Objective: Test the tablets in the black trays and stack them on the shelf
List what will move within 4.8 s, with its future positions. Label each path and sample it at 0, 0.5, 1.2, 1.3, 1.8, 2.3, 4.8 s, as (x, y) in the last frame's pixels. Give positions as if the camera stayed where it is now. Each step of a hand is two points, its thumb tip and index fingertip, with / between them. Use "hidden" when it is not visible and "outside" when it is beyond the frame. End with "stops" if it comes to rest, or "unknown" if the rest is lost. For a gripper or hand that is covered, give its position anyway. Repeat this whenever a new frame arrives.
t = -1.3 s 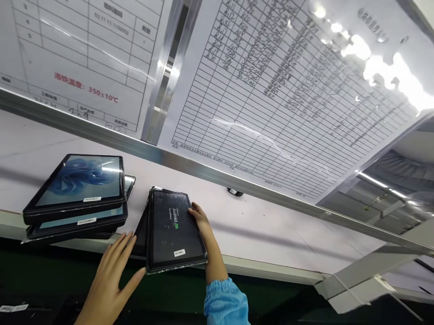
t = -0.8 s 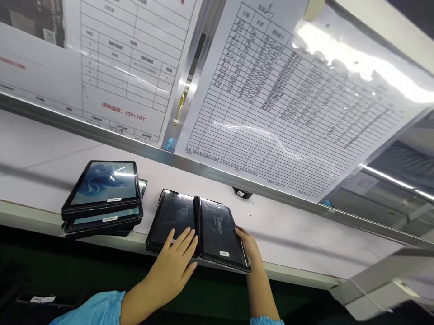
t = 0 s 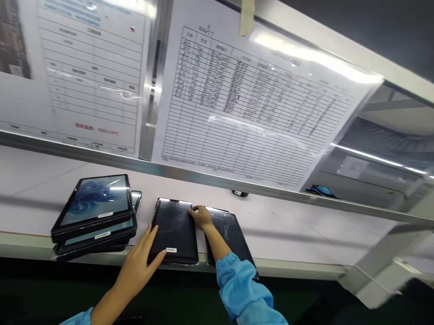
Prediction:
black tablet with white label: (174, 231) (174, 231) (174, 231) (174, 231) (174, 231) (174, 231) outside
stack of tablets with blue screens: (97, 212) (97, 212) (97, 212) (97, 212) (97, 212) (97, 212) outside
right hand: (190, 210)/(191, 211) (190, 208)/(191, 210) (189, 209)/(190, 211) (189, 209)/(190, 211) (189, 209)/(189, 211) (189, 207)/(190, 211) outside

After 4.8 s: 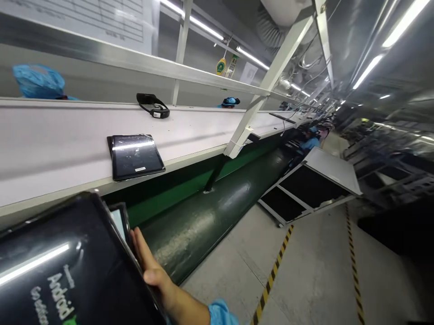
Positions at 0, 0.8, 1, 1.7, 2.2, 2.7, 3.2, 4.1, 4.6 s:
black tablet with white label: (136, 156) (136, 156) (136, 156) (170, 216) (157, 217) (145, 218) stops
black tablet with white label: (64, 275) (143, 248) (155, 244) (155, 244) hidden hidden hidden hidden hidden
stack of tablets with blue screens: (121, 226) (132, 242) (135, 246) stops

